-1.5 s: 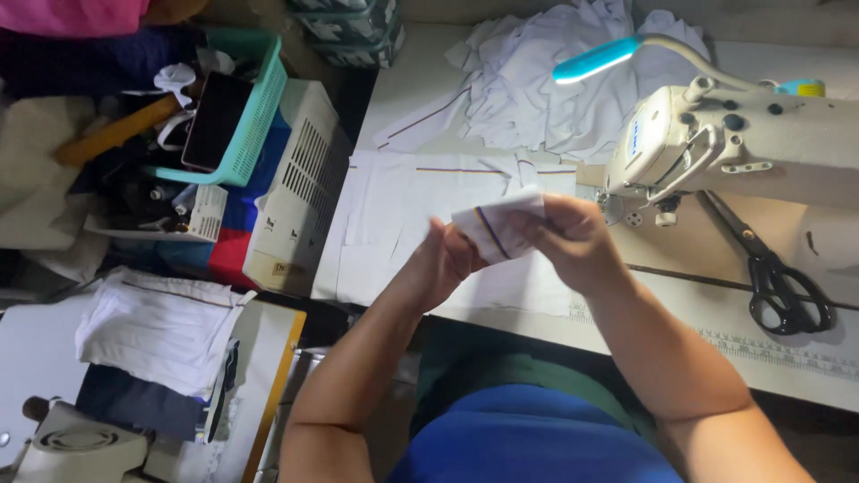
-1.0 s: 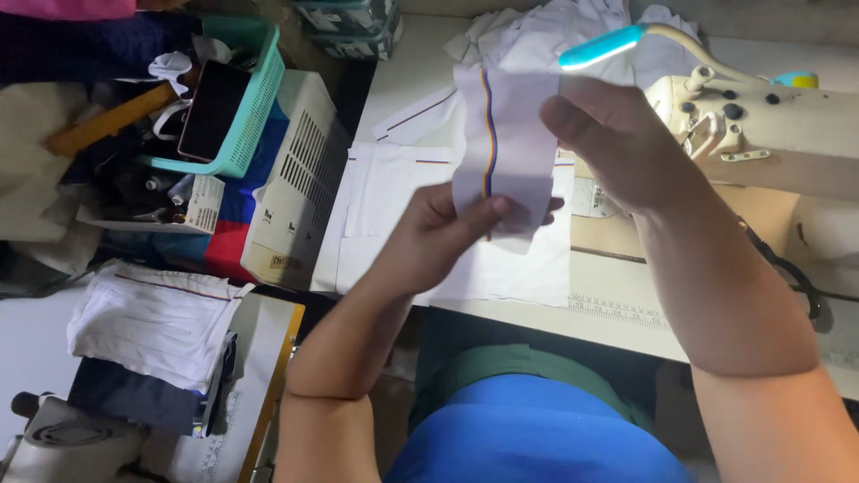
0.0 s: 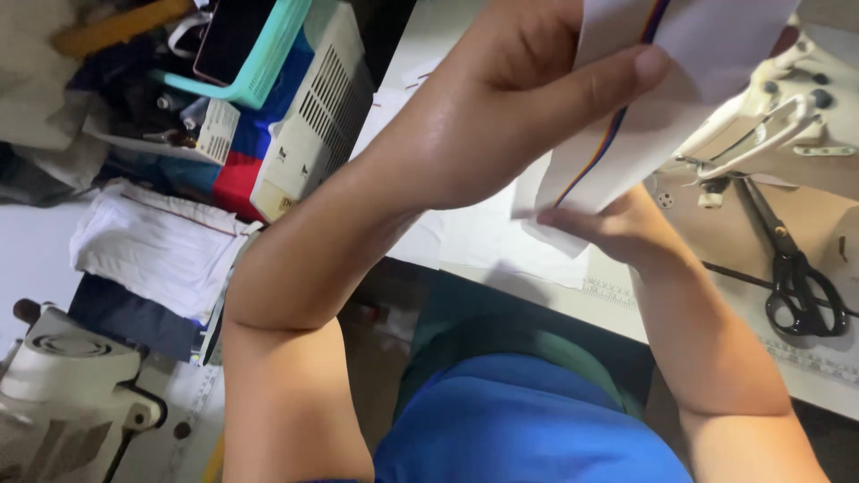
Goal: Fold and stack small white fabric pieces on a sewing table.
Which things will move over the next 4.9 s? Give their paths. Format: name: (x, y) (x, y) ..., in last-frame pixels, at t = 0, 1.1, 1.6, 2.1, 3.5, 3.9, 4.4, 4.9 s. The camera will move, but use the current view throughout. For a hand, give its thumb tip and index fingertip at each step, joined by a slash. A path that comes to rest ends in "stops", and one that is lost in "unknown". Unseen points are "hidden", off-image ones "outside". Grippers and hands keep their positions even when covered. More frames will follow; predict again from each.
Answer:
small white fabric piece with multicolor stripe: (651, 101) (525, 151) outside stops
small plain white fabric piece: hidden hidden outside outside (463, 195) (464, 146) (466, 149) (471, 150)
left hand: (644, 68)/(670, 74) (516, 133)/(530, 120) outside outside (415, 164)/(418, 151) (426, 124)/(425, 114) (423, 121)/(415, 99) (429, 124)/(421, 103)
right hand: (542, 218)/(549, 193) (602, 227)/(599, 212) (600, 229)/(590, 225) (596, 237)/(587, 236) (509, 201)/(513, 175) (508, 151)/(499, 128) (514, 158)/(517, 128) (522, 161)/(533, 132)

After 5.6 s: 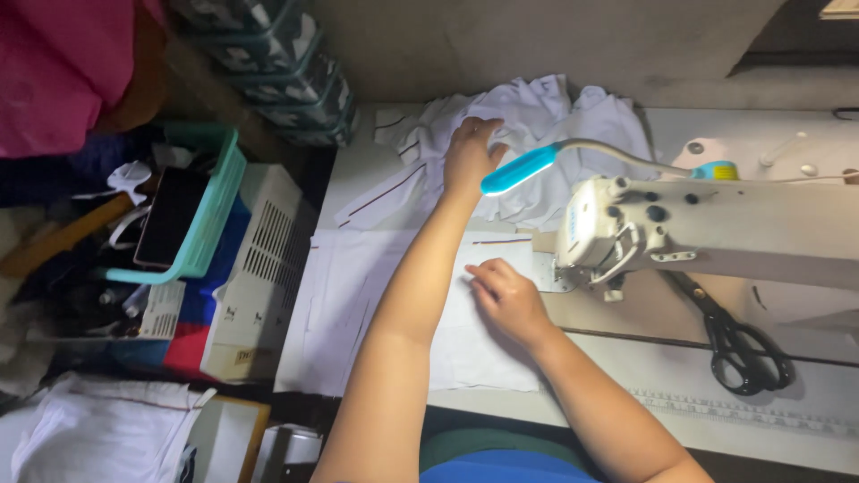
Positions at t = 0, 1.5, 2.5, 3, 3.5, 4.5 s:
small plain white fabric piece: (490, 141) (416, 303) (431, 291) stops
small plain white fabric piece: hidden hidden hidden (474, 154) (389, 298) (417, 361)
left hand: (501, 145)/(496, 132) (363, 313)/(361, 307) (485, 177)/(489, 164) (455, 139)/(451, 130) (389, 287)/(391, 272) (350, 355)/(329, 339)
right hand: (474, 285)/(467, 271) (445, 339)/(443, 328) (484, 314)/(476, 302) (492, 305)/(481, 296) (424, 323)/(420, 266) (470, 362)/(469, 347)

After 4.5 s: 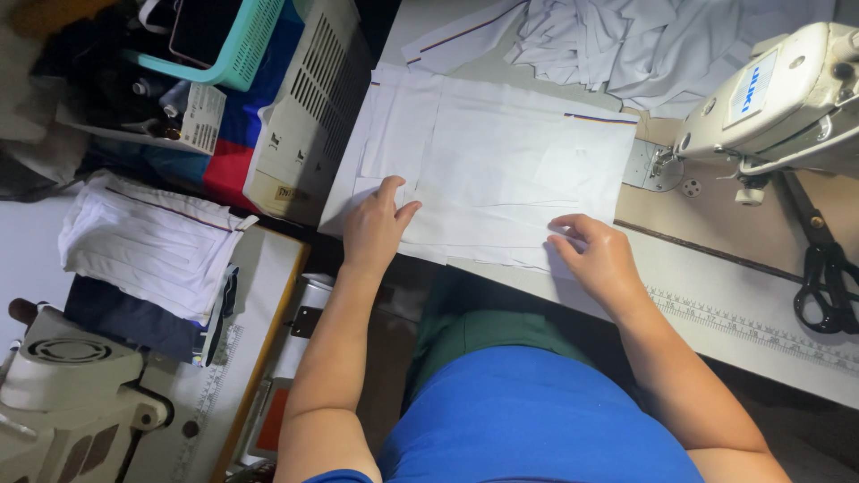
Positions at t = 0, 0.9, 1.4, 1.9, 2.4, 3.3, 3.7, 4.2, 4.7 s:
large white fabric panel with stripe: (483, 172) (483, 172) (483, 172) (458, 172) (475, 176) (462, 171) (473, 169) (473, 168) (480, 169)
left hand: (419, 207)/(399, 186) (315, 218)/(329, 238) (294, 212)/(324, 202) (307, 180)/(300, 172) (420, 230)/(419, 199) (289, 96)/(287, 70) (375, 38)/(364, 0) (415, 206)/(415, 155) (383, 183)/(382, 145)
right hand: (552, 240)/(554, 224) (632, 238)/(634, 219) (577, 263)/(576, 252) (578, 266)/(576, 254) (578, 264)/(576, 251) (433, 209)/(439, 198) (435, 207)/(433, 202) (431, 191)/(422, 182) (451, 210)/(460, 186)

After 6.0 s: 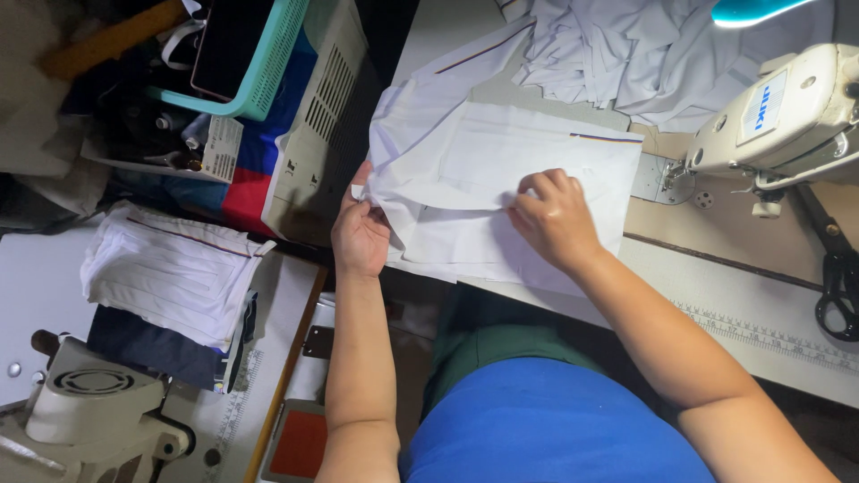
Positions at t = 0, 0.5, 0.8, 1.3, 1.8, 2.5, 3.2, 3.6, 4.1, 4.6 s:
large white fabric panel with stripe: (490, 185) (492, 186) (491, 188) (491, 188) (491, 188) (491, 188) (482, 191) (486, 180) (461, 180) (480, 193)
small plain white fabric piece: (503, 172) (506, 183) (504, 185) (511, 186) (513, 183) (514, 187) (500, 193) hidden hidden hidden
left hand: (366, 204)/(362, 166) (356, 203)/(350, 164) (382, 199)/(385, 169) (440, 200)/(441, 191) (439, 195)/(438, 192) (433, 202)/(432, 201) (354, 195)/(349, 191) (356, 202)/(350, 199) (354, 232)/(345, 222) (493, 279)/(516, 256)
right hand: (516, 211)/(519, 211) (582, 215)/(582, 213) (585, 220)/(585, 218) (586, 221)/(587, 219) (587, 223)/(589, 221) (594, 233)/(595, 228) (485, 128)/(482, 127) (445, 92)/(444, 93) (467, 68)/(458, 66) (579, 95)/(562, 91)

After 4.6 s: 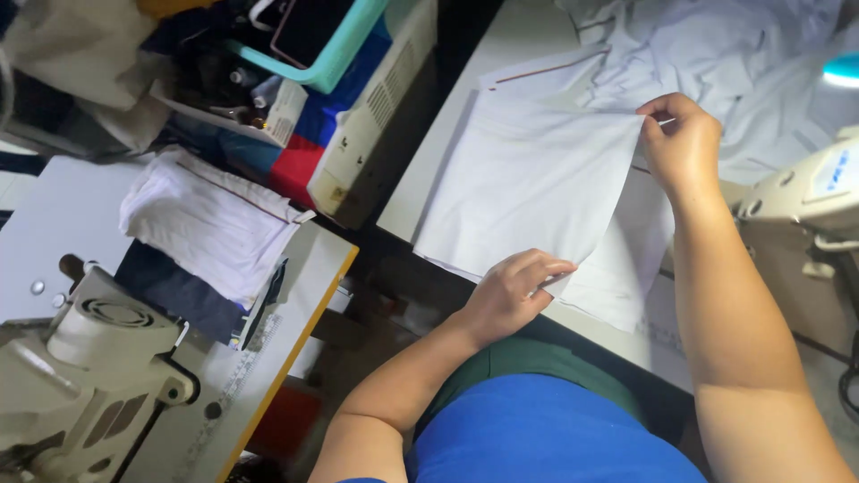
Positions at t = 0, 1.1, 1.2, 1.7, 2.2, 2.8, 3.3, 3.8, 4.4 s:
large white fabric panel with stripe: (537, 201) (566, 206) (570, 206) (585, 223) stops
narrow white fabric strip with dark stripe: (540, 75) (540, 75) (540, 75) (540, 75) (555, 74) (586, 24) (586, 24) hidden hidden
left hand: (538, 287)/(571, 268) (639, 326)/(633, 318) (649, 332)/(642, 317) (531, 205)/(517, 158) (519, 98)/(511, 87) (535, 177)/(523, 131) (542, 206)/(534, 156) (478, 186)/(481, 148) (505, 183)/(510, 149)
right hand: (655, 125)/(639, 118) (695, 183)/(691, 165) (702, 181)/(695, 166) (599, 217)/(633, 187) (601, 230)/(633, 196) (600, 232)/(632, 200) (594, 292)/(630, 246) (609, 320)/(637, 275) (614, 333)/(637, 286)

